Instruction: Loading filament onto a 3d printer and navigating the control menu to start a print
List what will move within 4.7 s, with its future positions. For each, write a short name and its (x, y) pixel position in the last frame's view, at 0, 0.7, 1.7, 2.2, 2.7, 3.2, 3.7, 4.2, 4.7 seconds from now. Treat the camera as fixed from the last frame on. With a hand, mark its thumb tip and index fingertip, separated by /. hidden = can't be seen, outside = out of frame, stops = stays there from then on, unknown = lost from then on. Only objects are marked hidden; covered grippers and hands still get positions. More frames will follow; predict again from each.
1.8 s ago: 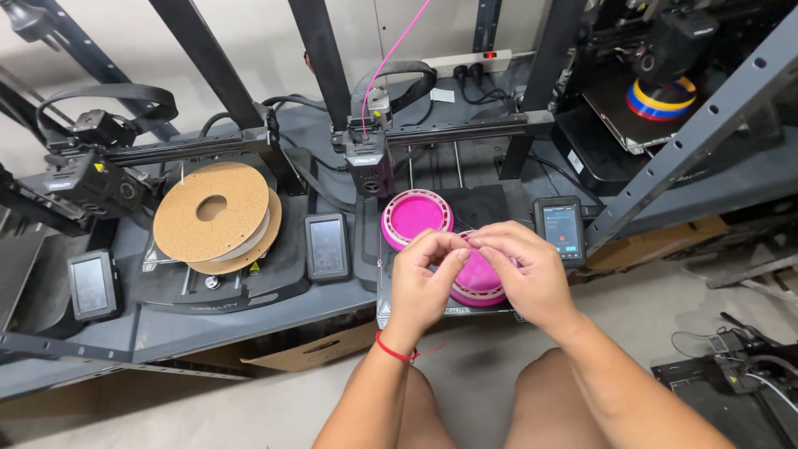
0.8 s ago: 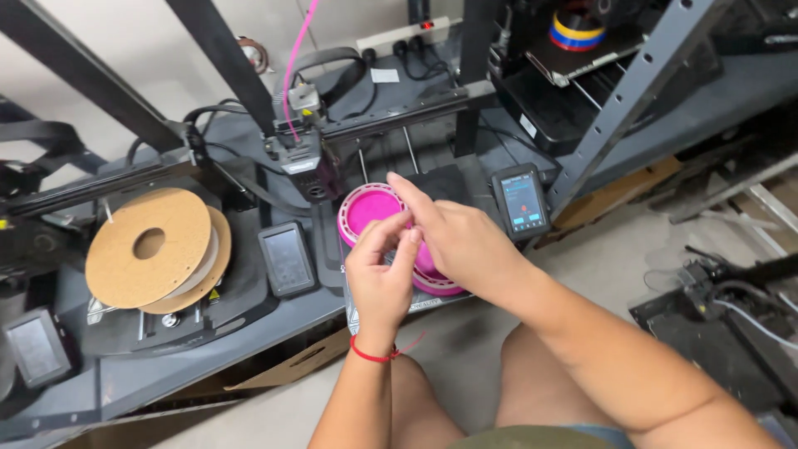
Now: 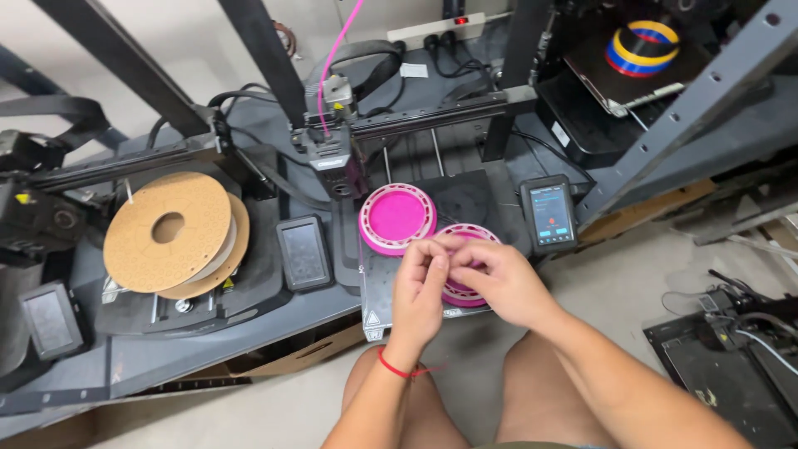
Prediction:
left hand: (441, 250)/(450, 261) (455, 280)/(468, 272) (410, 372)/(399, 384) (405, 368)/(409, 363) (417, 359)/(411, 359) (419, 357)/(414, 359) (422, 356)/(417, 357) stops
right hand: (450, 272)/(447, 272) (469, 273)/(466, 277) (531, 397)/(521, 371) (520, 348)/(529, 337) (521, 348)/(531, 337) (521, 347)/(529, 335) (522, 347)/(530, 336) stops

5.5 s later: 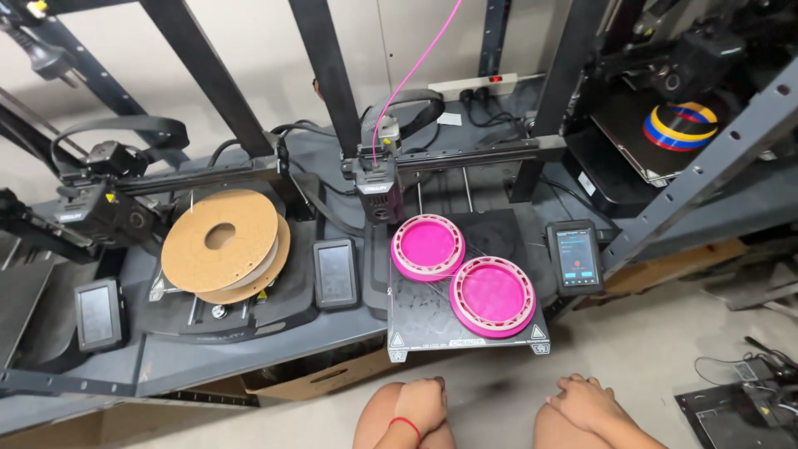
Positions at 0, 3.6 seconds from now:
left hand: (446, 393)/(438, 394) outside
right hand: (549, 395)/(559, 391) outside

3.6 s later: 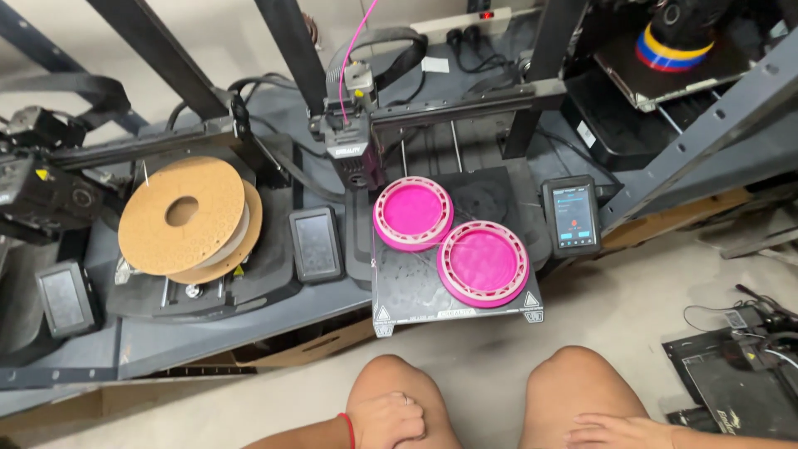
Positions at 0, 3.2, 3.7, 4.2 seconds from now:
right hand: outside/(574, 447) outside outside outside

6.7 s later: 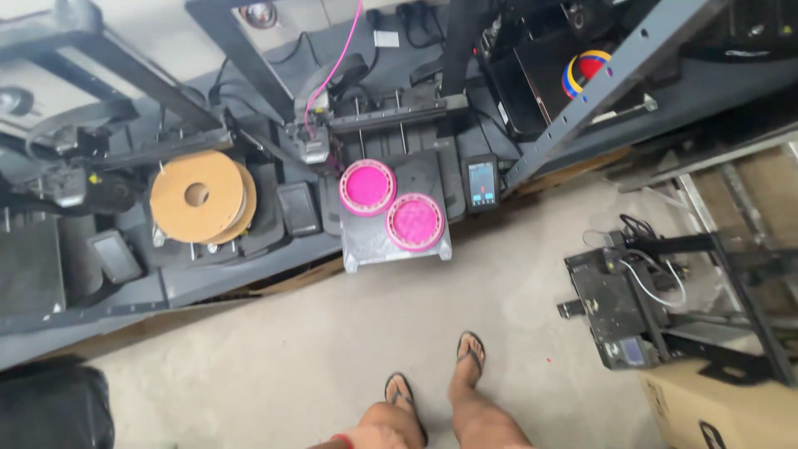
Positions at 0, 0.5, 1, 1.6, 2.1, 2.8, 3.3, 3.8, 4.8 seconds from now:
short white filament scrap: hidden hidden hidden hidden hidden (447, 246) (447, 246) (336, 293) hidden
left hand: (414, 402)/(396, 429) outside outside (375, 432)/(371, 429) (347, 404)/(345, 401) (359, 408)/(356, 406) (370, 385)/(366, 388) (335, 302)/(333, 308) outside

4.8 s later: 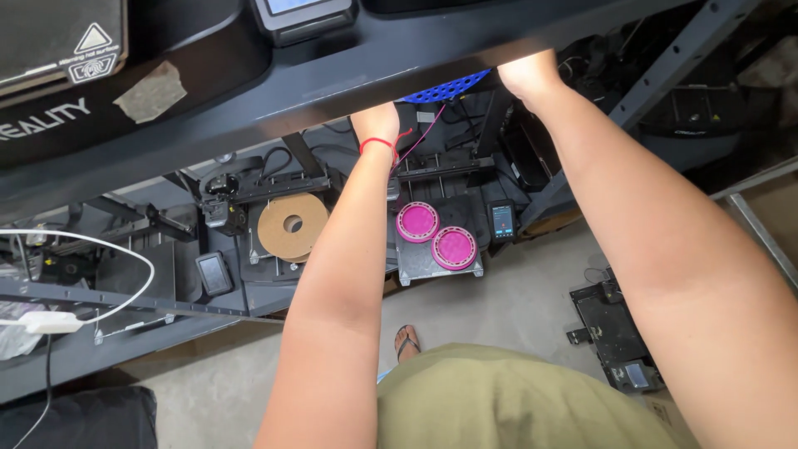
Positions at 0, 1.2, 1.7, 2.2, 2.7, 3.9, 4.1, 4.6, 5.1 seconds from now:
short white filament scrap: hidden hidden hidden (502, 299) (506, 290) (517, 283) (532, 302) (536, 304) (539, 289)
left hand: (388, 102)/(377, 104) (497, 291)/(510, 275) (503, 302)/(506, 293) (486, 299)/(493, 297) (498, 304)/(506, 275) (495, 265)/(494, 247) (514, 295)/(524, 289) (527, 302)/(532, 293) (504, 304)/(511, 298)
right hand: (487, 52)/(496, 38) (519, 284)/(516, 278) (544, 271)/(528, 275) (527, 292)/(512, 294) (522, 285)/(509, 290) (538, 292)/(534, 301) (549, 297)/(543, 305) (542, 301)/(537, 309) (574, 267)/(571, 274)

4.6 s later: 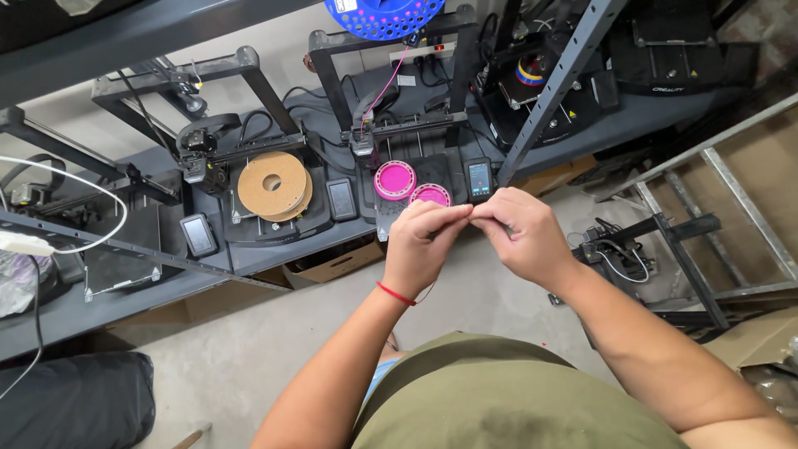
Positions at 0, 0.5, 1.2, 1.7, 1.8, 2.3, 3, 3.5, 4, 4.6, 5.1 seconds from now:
short white filament scrap: (471, 217) (478, 206) (460, 211) (465, 217) (472, 216) (470, 211) (467, 204) (468, 200) (464, 200) (457, 209) (455, 213)
left hand: (466, 220)/(468, 207) (448, 225)/(455, 220) (442, 215)/(459, 211) (465, 223)/(470, 210) (470, 223)/(474, 209) (455, 223)/(458, 222) (463, 208)/(466, 205) (463, 205)/(466, 199) (455, 207)/(457, 203) (455, 216)/(455, 208) (446, 212)/(451, 213)
right hand: (475, 212)/(471, 220) (507, 181)/(505, 187) (473, 204)/(467, 213) (469, 211)/(464, 220) (473, 208)/(468, 218) (456, 216)/(454, 214) (475, 198)/(474, 204) (476, 199)/(474, 200) (469, 199)/(465, 198) (464, 203)/(461, 204) (457, 204)/(458, 207)

